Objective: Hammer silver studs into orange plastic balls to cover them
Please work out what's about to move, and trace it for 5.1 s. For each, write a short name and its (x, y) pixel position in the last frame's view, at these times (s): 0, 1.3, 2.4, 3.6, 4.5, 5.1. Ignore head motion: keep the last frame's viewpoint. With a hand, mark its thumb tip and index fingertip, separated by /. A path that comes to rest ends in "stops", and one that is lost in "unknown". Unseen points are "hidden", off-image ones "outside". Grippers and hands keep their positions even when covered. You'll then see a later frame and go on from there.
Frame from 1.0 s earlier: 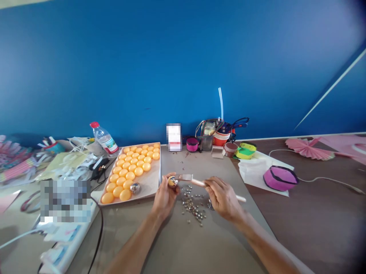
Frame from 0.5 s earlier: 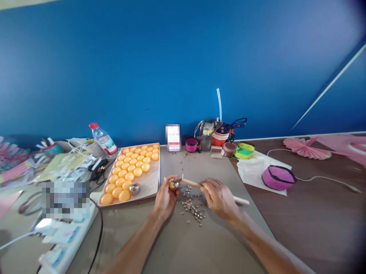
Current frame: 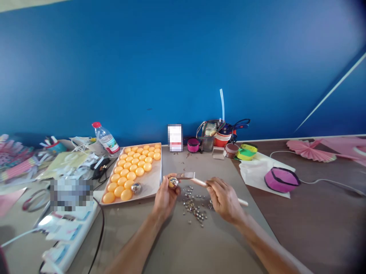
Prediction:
wooden-handled hammer: (205, 185) (209, 182) (226, 185) stops
partly studded orange ball: (173, 183) (172, 183) (173, 184) (182, 188) stops
left hand: (168, 177)/(176, 176) (169, 177)/(176, 177) (169, 176)/(177, 178) (178, 182)/(186, 183) (184, 187)/(186, 182) (184, 189)/(188, 185)

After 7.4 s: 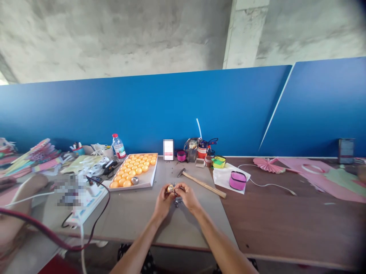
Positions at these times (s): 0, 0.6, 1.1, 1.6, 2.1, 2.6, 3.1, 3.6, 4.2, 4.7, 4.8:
right hand: (175, 189)/(176, 189) (175, 192)/(176, 192) (176, 192)/(176, 193) (177, 193)/(177, 194) (181, 188)/(181, 188) (184, 194)/(180, 191) (186, 191)/(184, 193) (180, 194)/(180, 199) (181, 198)/(176, 196) (184, 193)/(180, 194) (184, 193)/(180, 194)

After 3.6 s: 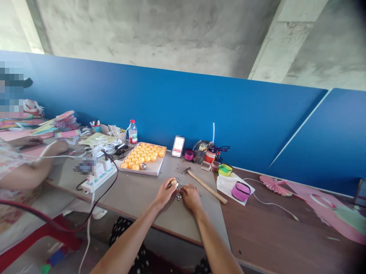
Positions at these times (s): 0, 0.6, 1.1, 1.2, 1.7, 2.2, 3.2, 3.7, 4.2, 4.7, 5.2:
right hand: (183, 189)/(181, 193) (182, 192)/(178, 189) (186, 188)/(183, 189) (186, 189)/(182, 188) (183, 190)/(181, 188) (181, 191)/(179, 193) (185, 184)/(183, 183) (182, 187)/(180, 188) stops

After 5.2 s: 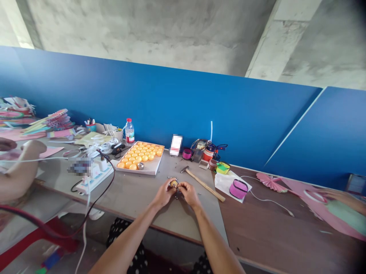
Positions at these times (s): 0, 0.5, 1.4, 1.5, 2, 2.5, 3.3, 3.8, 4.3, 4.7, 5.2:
partly studded orange ball: (174, 184) (174, 185) (174, 185) (174, 185) (174, 184) (173, 183) (170, 181) (167, 180) (166, 179) (167, 180) (169, 181)
left hand: (176, 189)/(176, 180) (176, 189)/(176, 180) (175, 190)/(176, 180) (175, 190)/(177, 180) (177, 188)/(176, 180) (177, 185)/(176, 179) (173, 182)/(173, 178) (170, 179)/(168, 176) (168, 178)/(167, 175) (170, 181)/(168, 176) (172, 183)/(170, 176)
right hand: (179, 187)/(178, 188) (180, 187)/(178, 189) (180, 187)/(180, 189) (180, 188)/(180, 188) (181, 184)/(180, 186) (186, 182)/(185, 181) (200, 181)/(199, 181) (208, 178)/(205, 183) (187, 174)/(186, 178) (197, 168)/(193, 171) (202, 185)/(201, 182)

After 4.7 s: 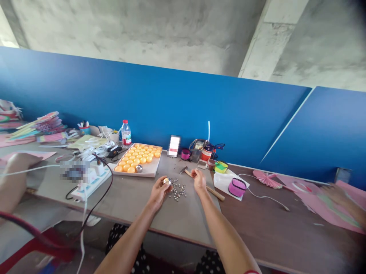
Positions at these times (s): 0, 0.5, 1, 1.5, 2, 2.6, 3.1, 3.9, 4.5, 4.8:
wooden-handled hammer: (203, 183) (201, 183) (199, 180) (190, 188) (193, 185) (191, 187) (195, 185) (193, 186) stops
right hand: (196, 169)/(192, 172) (202, 185)/(200, 182) (202, 185)/(200, 182) (194, 190)/(194, 191) (196, 187)/(196, 188) stops

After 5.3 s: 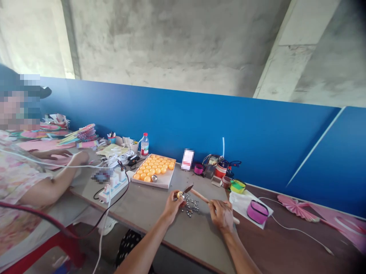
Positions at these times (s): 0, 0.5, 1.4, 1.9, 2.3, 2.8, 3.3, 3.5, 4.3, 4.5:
wooden-handled hammer: (209, 202) (209, 207) (209, 209) (212, 208) (216, 208) (218, 198) stops
right hand: (211, 204)/(210, 204) (212, 209)/(210, 210) (212, 211)/(211, 213) (213, 211)/(212, 211) (216, 210)/(214, 210) (217, 198)/(218, 199) (211, 200)/(210, 196) (202, 200)/(198, 193) (203, 196)/(202, 197) (200, 197)/(198, 195)

